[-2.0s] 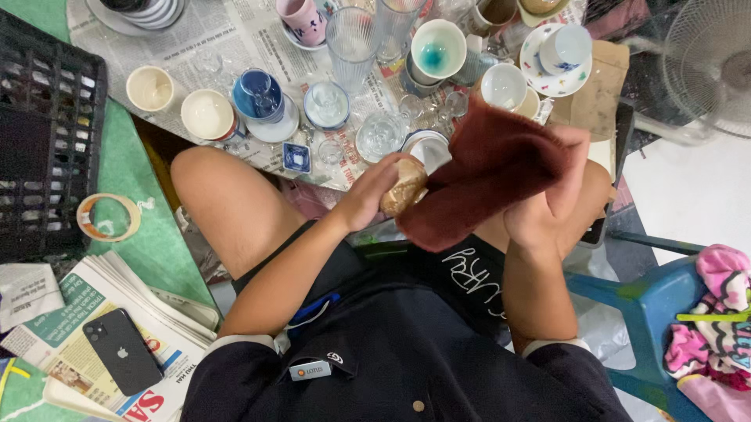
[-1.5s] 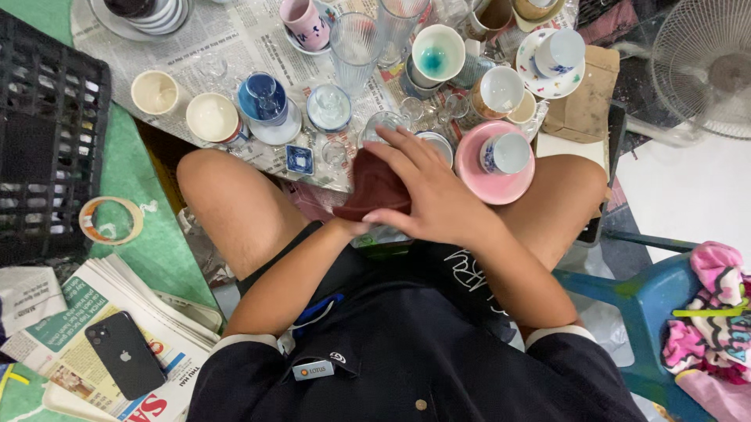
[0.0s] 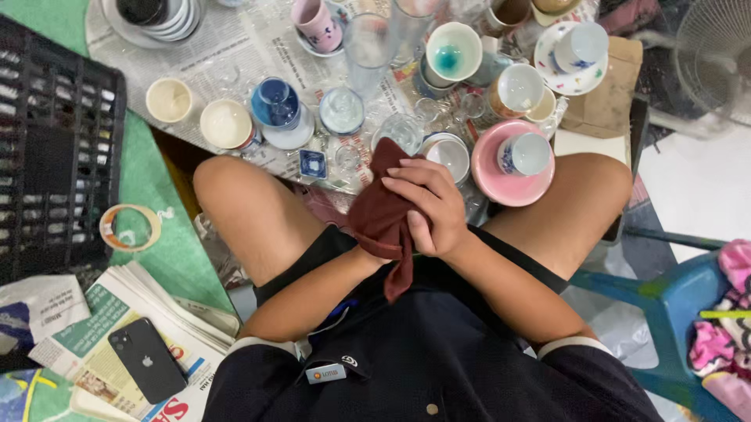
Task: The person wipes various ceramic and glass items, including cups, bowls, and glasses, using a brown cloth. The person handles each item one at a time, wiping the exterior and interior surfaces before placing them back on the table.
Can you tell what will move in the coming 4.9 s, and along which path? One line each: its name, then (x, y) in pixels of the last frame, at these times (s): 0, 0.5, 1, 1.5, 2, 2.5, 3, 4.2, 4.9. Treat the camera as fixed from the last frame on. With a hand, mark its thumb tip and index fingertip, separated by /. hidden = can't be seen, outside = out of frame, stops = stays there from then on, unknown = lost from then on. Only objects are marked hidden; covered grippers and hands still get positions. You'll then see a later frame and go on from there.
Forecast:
brown cloth: (383, 213) (390, 206) (409, 189) (388, 193) (377, 194) (405, 181) (453, 194) (405, 205) (448, 229)
tan patterned cup with white interior: hidden hidden (417, 210) (416, 207) (415, 204) (415, 201) (428, 187) (400, 186) (417, 213)
left hand: (418, 224)/(422, 191) (420, 242)/(422, 179) (425, 230)/(426, 163) (405, 187)/(412, 153) (405, 199)/(417, 167) (428, 225)/(423, 153) (427, 214)/(427, 158) (390, 185)/(417, 171) (429, 248)/(429, 180)
right hand: (404, 210)/(390, 176) (432, 192)/(412, 154) (457, 177)/(433, 155) (403, 225)/(399, 192) (395, 206)/(387, 166) (448, 165)/(421, 145) (405, 201)/(428, 157) (409, 223)/(411, 213) (418, 215)/(408, 192)

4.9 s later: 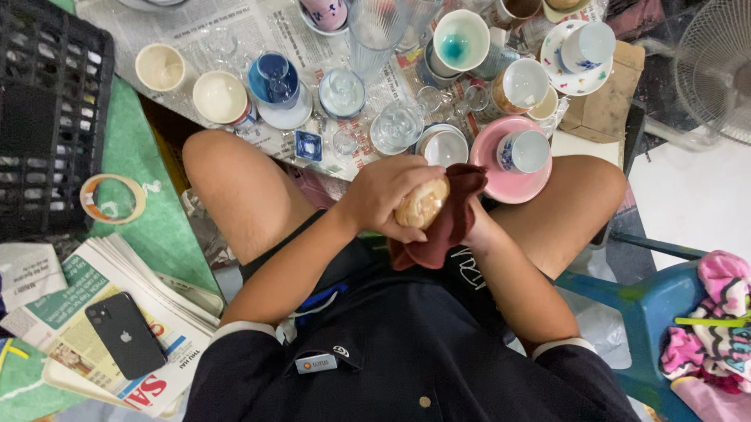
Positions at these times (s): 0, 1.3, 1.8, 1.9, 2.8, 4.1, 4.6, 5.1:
brown cloth: (446, 220) (385, 191) (406, 198) (412, 204) (404, 198) (379, 196) (399, 193) (431, 182)
tan patterned cup with white interior: (421, 202) hidden hidden hidden (401, 153) hidden hidden hidden
left hand: (429, 239)/(437, 169) (405, 165)/(423, 160) (412, 173)/(431, 137) (438, 175)/(438, 129) (423, 183)/(362, 146) (406, 178)/(421, 166) (418, 193)/(429, 170) (434, 227)/(424, 142)
right hand: (417, 204)/(409, 180) (395, 213)/(405, 176) (456, 202)/(445, 145) (474, 192)/(441, 142) (399, 223)/(386, 211) (396, 216)/(387, 185) (424, 196)/(416, 168) (442, 171)/(423, 149)

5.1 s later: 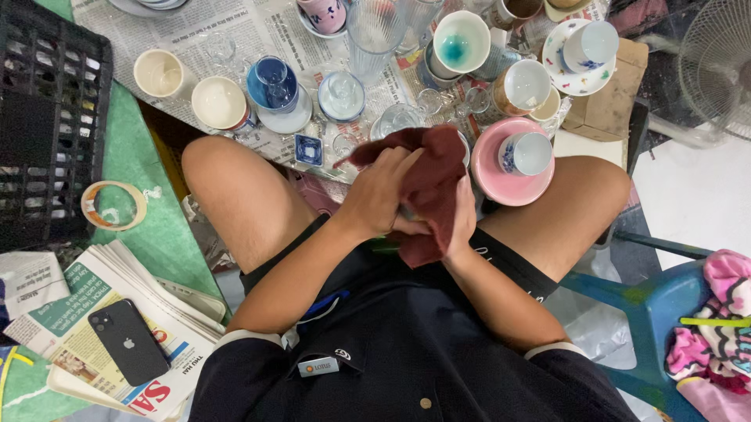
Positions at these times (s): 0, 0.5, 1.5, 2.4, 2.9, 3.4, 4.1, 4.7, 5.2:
brown cloth: (429, 188) (466, 193) (423, 173) (422, 184) (439, 174) (459, 158) (382, 186) (423, 197) (421, 186)
tan patterned cup with white interior: hidden (437, 195) (392, 167) (399, 174) (410, 186) (442, 193) hidden hidden hidden
left hand: (433, 233)/(422, 147) (429, 214)/(442, 158) (405, 208)/(402, 145) (379, 206)/(413, 158) (419, 234)/(409, 157) (434, 212)/(441, 162) (419, 192)/(434, 154) (428, 235)/(422, 157) (429, 203)/(401, 150)
right hand: (440, 177)/(421, 154) (453, 171)/(434, 145) (429, 208)/(430, 175) (419, 233)/(425, 164) (444, 214)/(440, 166) (486, 182)/(455, 156) (385, 241)/(379, 188) (474, 195)/(445, 147) (462, 196)/(446, 146)

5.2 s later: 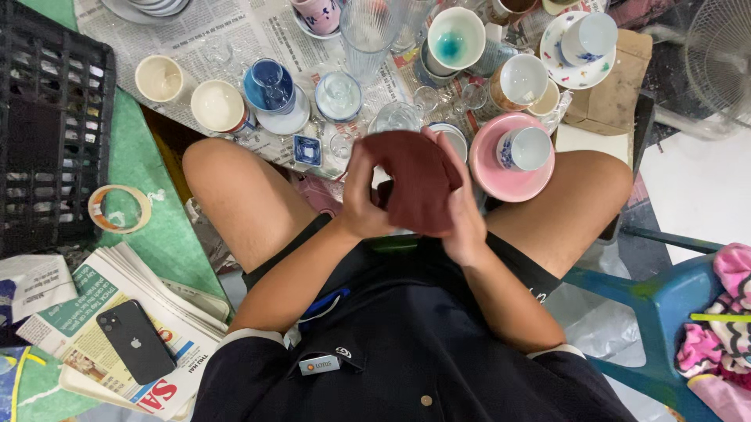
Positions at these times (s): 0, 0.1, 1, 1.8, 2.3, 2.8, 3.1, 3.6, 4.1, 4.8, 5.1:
brown cloth: (415, 182) (404, 180) (403, 176) (423, 175) (404, 205) (377, 220) (368, 209) (369, 205) (372, 212) (380, 212) (401, 196)
tan patterned cup with white interior: hidden hidden hidden (415, 196) (317, 82) outside outside outside outside outside outside
pink cup with dark blue markings: (318, 14) (318, 14) (318, 14) (318, 14) (318, 14) (318, 14) (318, 14) (318, 14) (318, 14) outside (303, 25)
left hand: (425, 199)/(394, 146) (414, 219)/(379, 137) (421, 195)/(426, 168) (424, 218)/(425, 165) (334, 122)/(328, 38) outside outside outside outside outside (304, 8)/outside
right hand: (455, 191)/(441, 141) (431, 204)/(436, 148) (433, 175)/(416, 143) (439, 218)/(419, 161) (449, 207)/(405, 209) (427, 221)/(386, 232) (415, 219)/(389, 238) (415, 214)/(387, 235) (416, 216)/(381, 229) (425, 218)/(385, 223) (438, 204)/(421, 183)

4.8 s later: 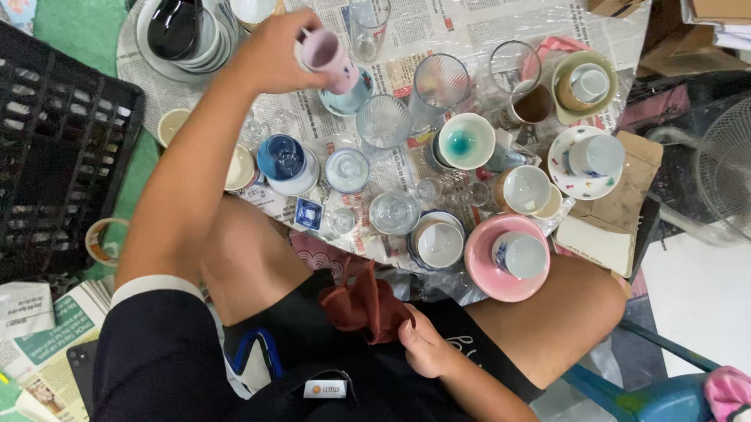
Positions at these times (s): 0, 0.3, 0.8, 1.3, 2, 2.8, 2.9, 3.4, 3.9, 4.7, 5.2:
brown cloth: (365, 306) (389, 290) (433, 287) (378, 302) (394, 310) (389, 264) (378, 285) (355, 292) (370, 289) (431, 287) (449, 277)
pink cup with dark blue markings: (329, 61) (317, 116) (388, 264) hidden hidden hidden hidden hidden hidden (396, 300) (410, 292)
left hand: (331, 86)/(316, 42) (312, 124)/(307, 74) (399, 278)/(407, 244) (397, 301)/(404, 281) (399, 320)/(407, 291) (377, 240)/(398, 228) (381, 255)/(401, 227) (399, 269)/(416, 255) (396, 297)/(394, 268) (400, 346)/(393, 296) (415, 340)/(411, 284)
right hand: (407, 325)/(369, 314) (424, 308)/(412, 276) (425, 357)/(420, 300) (382, 345)/(405, 270) (388, 347)/(394, 292) (392, 306)/(402, 250) (389, 322)/(394, 271) (377, 315)/(363, 290) (400, 297)/(398, 275) (431, 264)/(412, 252) (460, 267)/(444, 260)

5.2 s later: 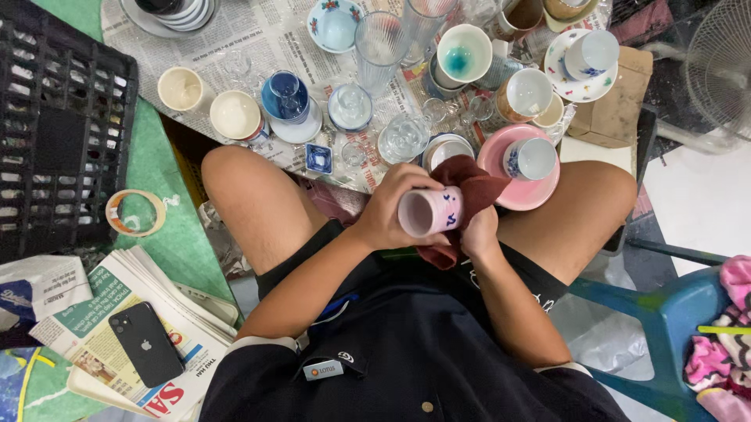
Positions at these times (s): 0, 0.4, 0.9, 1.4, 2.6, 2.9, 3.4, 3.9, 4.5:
brown cloth: (465, 199) (480, 200) (460, 189) (440, 221) (458, 218) (467, 227) (481, 190) (429, 197) (437, 197)
pink cup with dark blue markings: (431, 211) (394, 180) (404, 198) (412, 206) (426, 205) (441, 208) (418, 188) (415, 195) (412, 203)
left hand: (446, 241)/(436, 185) (378, 175)/(415, 155) (400, 199)/(420, 167) (421, 223)/(418, 196) (414, 192)/(426, 189) (431, 231)/(440, 186) (419, 222)/(412, 169) (411, 187)/(434, 175) (424, 218)/(422, 173)
right hand: (475, 187)/(458, 184) (493, 175)/(487, 166) (446, 213)/(440, 193) (438, 232)/(424, 227) (448, 221)/(436, 192) (476, 228)/(452, 225) (509, 199)/(492, 191) (420, 237)/(435, 181) (442, 205)/(446, 191)

